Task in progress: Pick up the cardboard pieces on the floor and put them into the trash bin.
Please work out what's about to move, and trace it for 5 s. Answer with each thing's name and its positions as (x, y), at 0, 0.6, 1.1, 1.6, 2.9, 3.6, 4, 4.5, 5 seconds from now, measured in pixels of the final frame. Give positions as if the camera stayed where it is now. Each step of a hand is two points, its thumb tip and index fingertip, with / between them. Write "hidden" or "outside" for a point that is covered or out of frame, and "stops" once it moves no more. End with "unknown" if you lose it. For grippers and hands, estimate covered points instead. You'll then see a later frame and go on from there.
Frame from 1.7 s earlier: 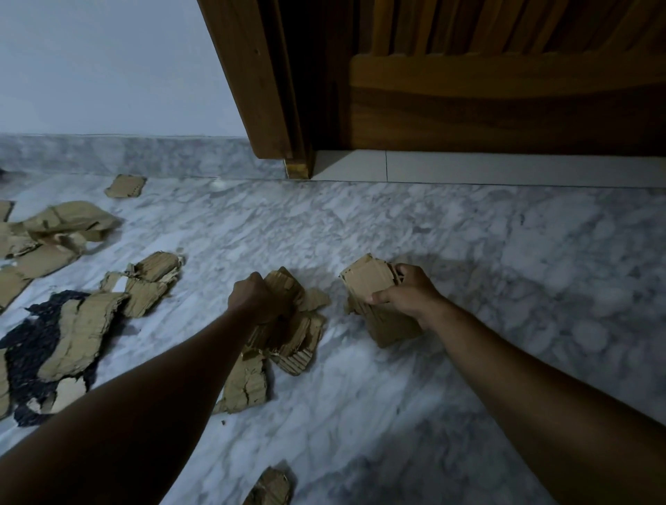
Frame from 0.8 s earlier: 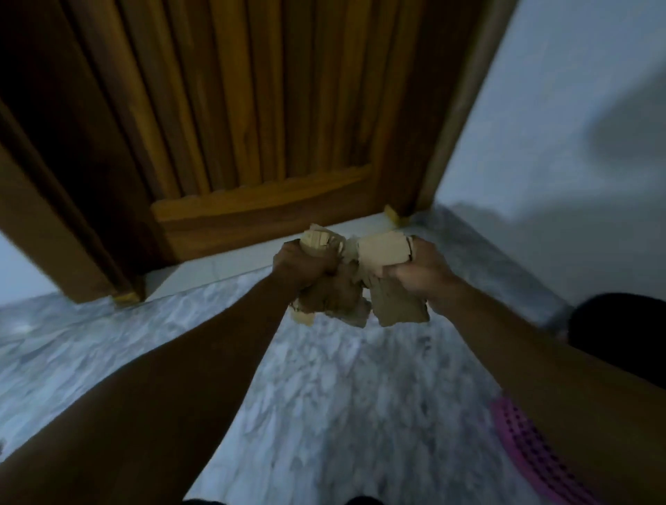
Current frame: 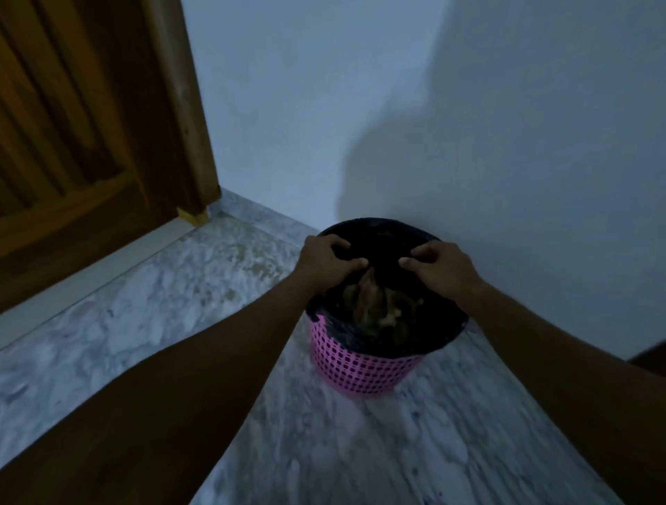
pink trash bin with black liner: (377, 310) (317, 289) (138, 333) (87, 375) stops
left hand: (371, 262)/(349, 249) (251, 261)/(236, 288) outside outside outside outside outside outside outside
right hand: (398, 262)/(410, 256) (393, 258)/(398, 266) (209, 274)/(223, 273) (91, 309)/(108, 268) outside outside outside outside outside

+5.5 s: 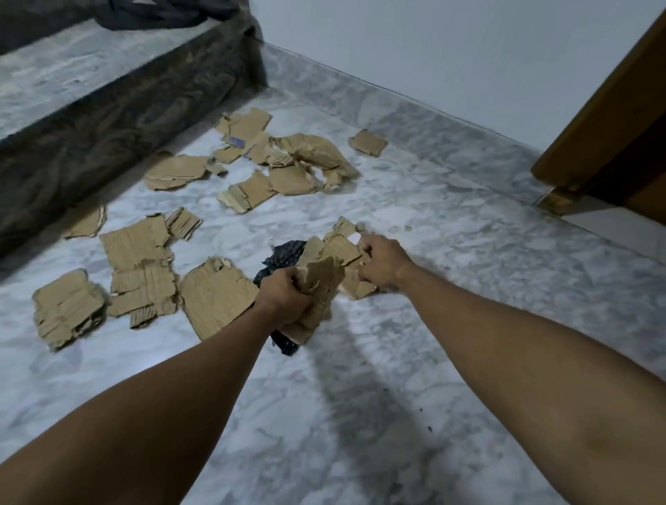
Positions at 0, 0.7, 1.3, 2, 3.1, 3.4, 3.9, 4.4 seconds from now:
pink trash bin with black liner: outside outside outside outside (499, 230) stops
oblong torn cardboard piece: (321, 283) outside hidden hidden hidden hidden hidden hidden
small corrugated cardboard scrap: (359, 279) outside hidden hidden hidden hidden hidden hidden
small rounded cardboard scrap: (359, 284) outside hidden hidden hidden hidden hidden hidden
long ragged cardboard strip: (307, 302) (565, 250) hidden hidden hidden hidden hidden hidden
black plastic scrap: (281, 292) (522, 321) hidden hidden hidden hidden hidden hidden
cardboard piece with white label: (341, 245) outside hidden hidden hidden hidden hidden hidden
left hand: (310, 298)/(306, 291) (655, 261)/(585, 231) unknown
right hand: (356, 276)/(362, 259) outside unknown

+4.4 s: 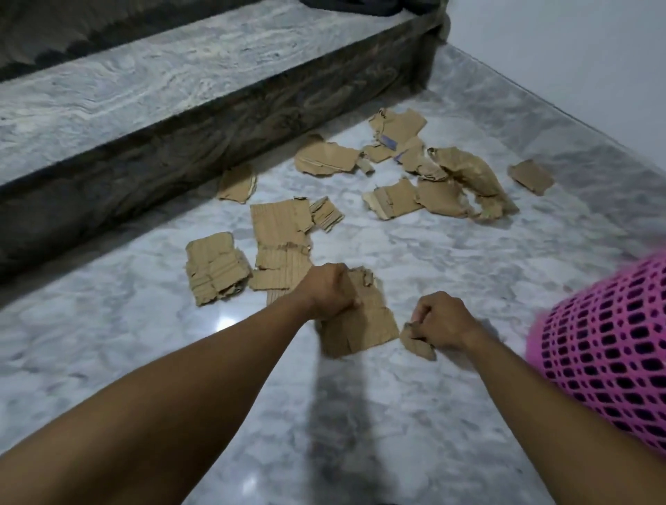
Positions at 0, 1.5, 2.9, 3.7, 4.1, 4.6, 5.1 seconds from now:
large flat cardboard piece: (356, 315) (317, 230) (258, 216) (298, 232) (298, 235) (300, 213) (359, 204)
layered cracked cardboard piece: (216, 268) (353, 162) (298, 169) (391, 193) (369, 199) (380, 203) (411, 214)
long creased cardboard piece: (283, 242) (310, 195) (257, 184) (303, 199) (304, 201) (308, 177) (378, 172)
oval cardboard piece: (327, 157) (327, 157) (307, 150) (389, 188) (372, 194) (380, 193) (408, 211)
rectangular cardboard scrap with pale end: (393, 199) (393, 199) (393, 199) (410, 212) (381, 220) (391, 223) (412, 230)
smooth cardboard scrap: (442, 198) (442, 198) (442, 198) (442, 198) (442, 198) (438, 195) (437, 218)
left hand: (360, 303)/(348, 283) (309, 212)/(284, 204) (249, 193)/(240, 186) (297, 212)/(280, 191) (296, 214)/(281, 198) (300, 197)/(292, 194) (367, 184)/(361, 160)
right hand: (413, 331)/(417, 327) (346, 168)/(356, 163) (306, 168)/(314, 156) (394, 197)/(412, 194) (378, 210)/(389, 192) (383, 214)/(393, 182) (426, 223)/(425, 192)

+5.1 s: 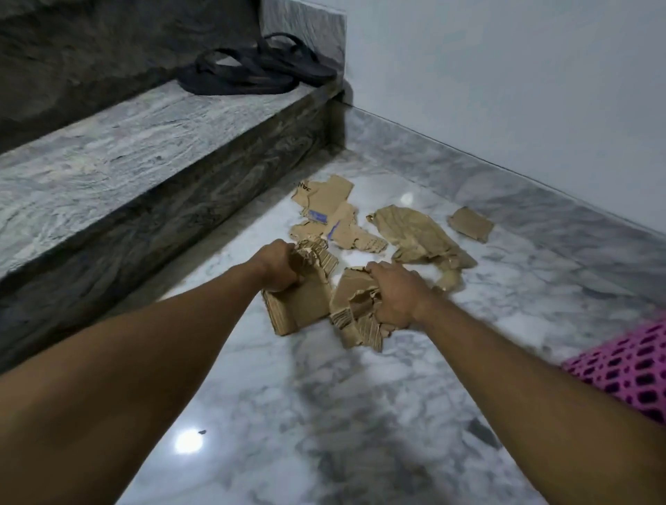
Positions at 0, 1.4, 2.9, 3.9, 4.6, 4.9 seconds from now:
large flat cardboard piece: (300, 297) outside hidden hidden hidden hidden
layered cracked cardboard piece: (359, 310) outside hidden hidden hidden hidden
long creased cardboard piece: (310, 266) outside hidden hidden hidden hidden
smooth cardboard scrap: (390, 292) outside hidden hidden hidden hidden
cardboard piece with blue label: (327, 212) (327, 212) (327, 212) (336, 217) (349, 251) (353, 254)
crumpled brown paper: (421, 239) (421, 239) (421, 239) (418, 247) (444, 223) (462, 215)
small square cardboard piece: (470, 224) (470, 224) (470, 224) (470, 224) (498, 227) (511, 228)
left hand: (302, 277)/(290, 246) outside (313, 259)/(307, 193) (338, 217)/(314, 208) (348, 256)/(339, 251) (344, 259)/(344, 239)
right hand: (379, 310)/(370, 271) outside (413, 303)/(418, 220) (420, 239)/(430, 236) (451, 224)/(458, 223) (468, 216)/(476, 221)

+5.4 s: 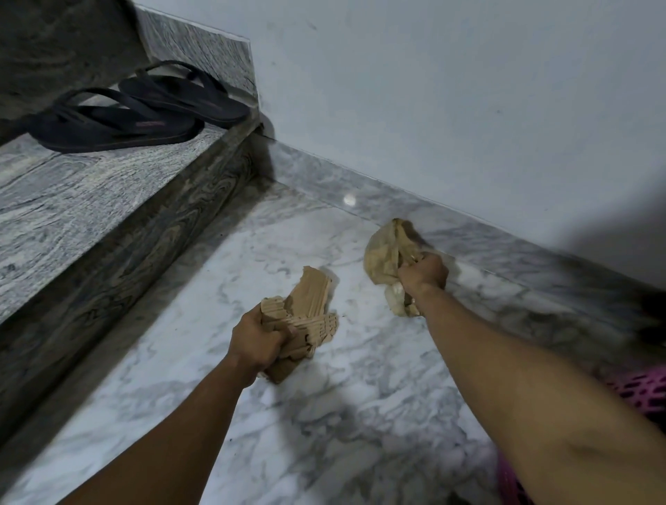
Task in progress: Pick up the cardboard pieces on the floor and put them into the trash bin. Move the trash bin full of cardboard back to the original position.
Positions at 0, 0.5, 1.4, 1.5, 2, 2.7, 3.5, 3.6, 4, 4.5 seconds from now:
pink trash bin with black liner: (637, 401) (637, 401) (637, 401) (637, 401) (637, 401) (585, 398) (502, 298) (518, 221) hidden hidden
cardboard piece with blue label: (300, 321) (298, 320) (349, 238) (444, 231) outside outside hidden hidden hidden hidden
crumpled brown paper: (393, 260) (371, 291) (575, 210) outside outside outside hidden hidden hidden hidden
small square cardboard piece: (425, 260) (388, 279) outside outside outside hidden hidden hidden hidden hidden
left hand: (294, 328)/(287, 305) (295, 328)/(287, 307) (351, 281)/(348, 258) (463, 292)/(453, 268) unknown
right hand: (400, 266)/(411, 261) (376, 301)/(386, 278) (623, 260)/outside outside outside outside unknown

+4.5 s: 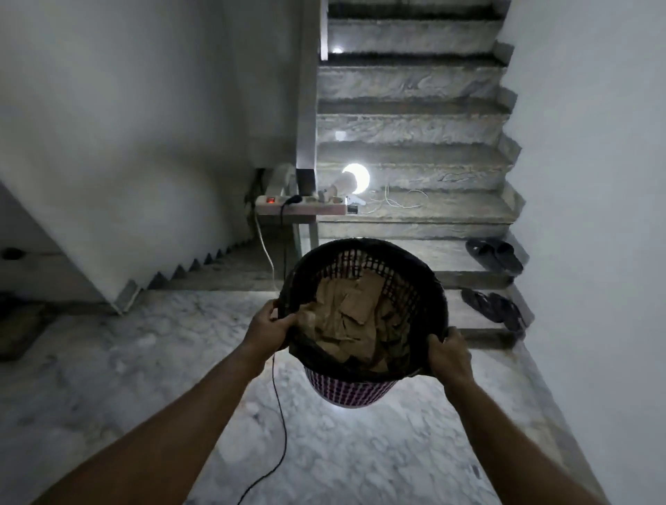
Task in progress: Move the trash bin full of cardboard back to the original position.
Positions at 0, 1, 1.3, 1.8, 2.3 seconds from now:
pink trash bin with black liner: (361, 318) outside outside outside (38, 333)
left hand: (300, 318)/(295, 307) outside outside outside outside
right hand: (430, 335)/(435, 333) outside/(14, 328) outside outside (42, 296)/(49, 294)

